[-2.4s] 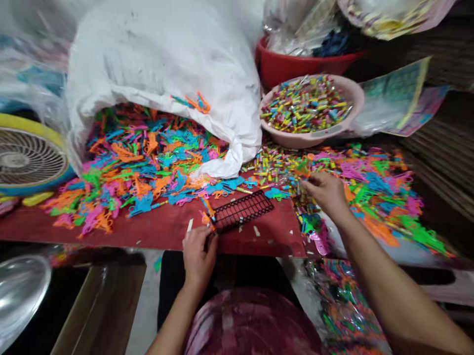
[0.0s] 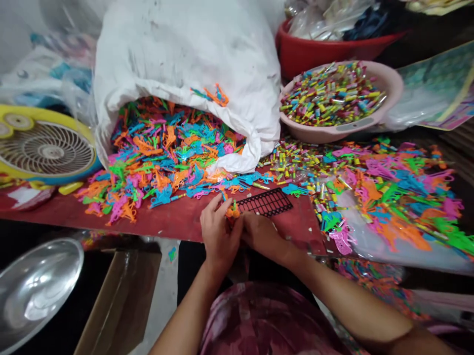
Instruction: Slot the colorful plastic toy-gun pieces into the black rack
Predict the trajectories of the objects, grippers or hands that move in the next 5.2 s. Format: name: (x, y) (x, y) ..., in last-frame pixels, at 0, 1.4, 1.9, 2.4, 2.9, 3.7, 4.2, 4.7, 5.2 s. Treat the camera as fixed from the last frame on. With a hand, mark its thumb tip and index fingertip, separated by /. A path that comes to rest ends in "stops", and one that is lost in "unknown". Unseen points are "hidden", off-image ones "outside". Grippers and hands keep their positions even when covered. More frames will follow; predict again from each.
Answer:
black plastic rack: (262, 205) (230, 229) (224, 240) (220, 237) (225, 228) (225, 230) (226, 230) (224, 233) (225, 234)
orange toy-gun piece: hidden (365, 190) (361, 194) (353, 176) (268, 193) hidden hidden hidden hidden
pink and orange toy-gun pieces: hidden hidden hidden hidden hidden (269, 177) (252, 191) (241, 197) (239, 196)
left hand: (238, 214)/(232, 198) (216, 219)/(206, 217) (216, 208)/(214, 198) (215, 208)/(212, 205) (215, 207)/(215, 202) (214, 207)/(216, 201) (214, 208)/(216, 202) (214, 208)/(216, 198) (214, 208)/(217, 198)
right hand: (236, 225)/(237, 227) (380, 196)/(381, 201) (361, 204)/(364, 202) (347, 184)/(358, 192) (277, 199)/(275, 188) (265, 190)/(262, 186) (247, 203)/(246, 200) (234, 208)/(233, 204) (233, 208)/(233, 207)

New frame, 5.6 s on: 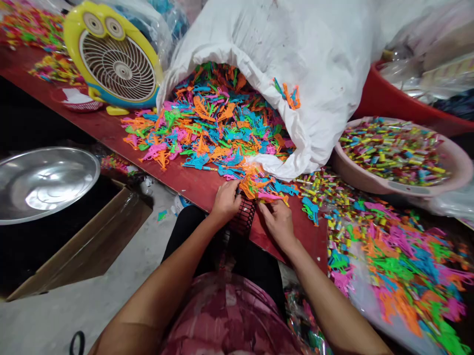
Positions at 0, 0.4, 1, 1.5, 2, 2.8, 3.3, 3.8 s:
left hand: (239, 195)/(243, 182) (239, 195)/(244, 186) (238, 195)/(244, 188) (240, 195)/(245, 187) (237, 193)/(237, 183) (237, 193)/(239, 181) (236, 194)/(235, 185) (236, 193)/(237, 189)

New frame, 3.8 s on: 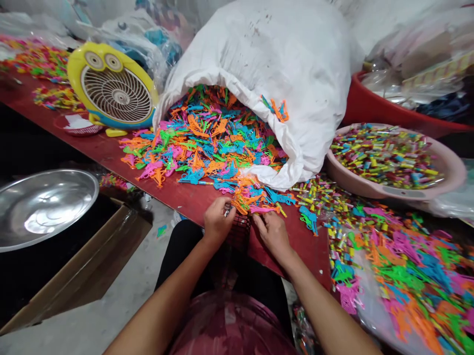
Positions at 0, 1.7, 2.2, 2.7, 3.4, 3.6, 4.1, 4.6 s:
black plastic rack: (238, 237) (238, 238) (241, 244) (241, 246) (241, 247) (238, 250) (238, 248) (235, 246)
pink and orange toy-gun pieces: (264, 209) (257, 202) (252, 200) hidden hidden hidden hidden hidden
left hand: (232, 207)/(232, 203) (233, 206)/(234, 203) (247, 209)/(246, 191) (267, 203)/(266, 201) (268, 202)/(262, 200) (268, 202)/(263, 201) (265, 206)/(264, 204) (262, 201)/(256, 201)
right hand: (255, 214)/(257, 223) (254, 210)/(256, 214) (252, 212)/(255, 216) (253, 213)/(250, 214) (253, 214)/(252, 214) (252, 213)/(250, 212) stops

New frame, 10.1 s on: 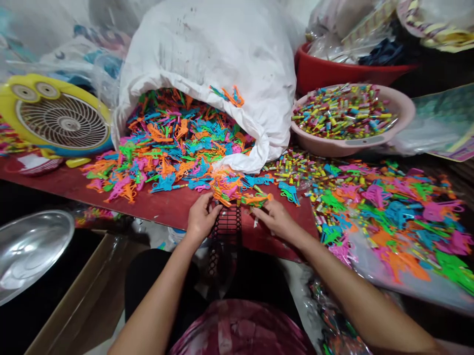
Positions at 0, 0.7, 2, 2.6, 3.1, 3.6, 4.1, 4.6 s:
green and orange toy-gun pieces: (303, 193) (254, 201) (246, 196) (250, 197) (245, 196) stops

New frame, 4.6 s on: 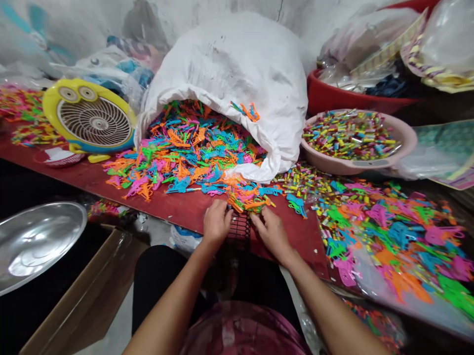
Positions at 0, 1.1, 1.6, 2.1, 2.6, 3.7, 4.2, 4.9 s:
black plastic rack: (237, 235) (225, 247) (214, 247) (239, 251) (273, 243) (272, 240) (266, 222) (281, 217)
green and orange toy-gun pieces: (256, 205) (245, 207) hidden hidden hidden hidden hidden hidden
green and orange toy-gun pieces: hidden hidden hidden hidden hidden (294, 188) (290, 215) (267, 216)
left hand: (230, 210)/(230, 211) (229, 211)/(229, 209) (226, 212)/(223, 207) (232, 212)/(229, 215) (238, 226)/(238, 215) (246, 217)/(241, 217) (252, 231)/(247, 233) (249, 233)/(249, 235)
right hand: (253, 215)/(254, 219) (255, 224)/(249, 224) (263, 223)/(257, 219) (256, 220)/(255, 222) (263, 211)/(269, 214) (283, 197)/(286, 202) (277, 225)/(283, 229) (261, 229)/(262, 231)

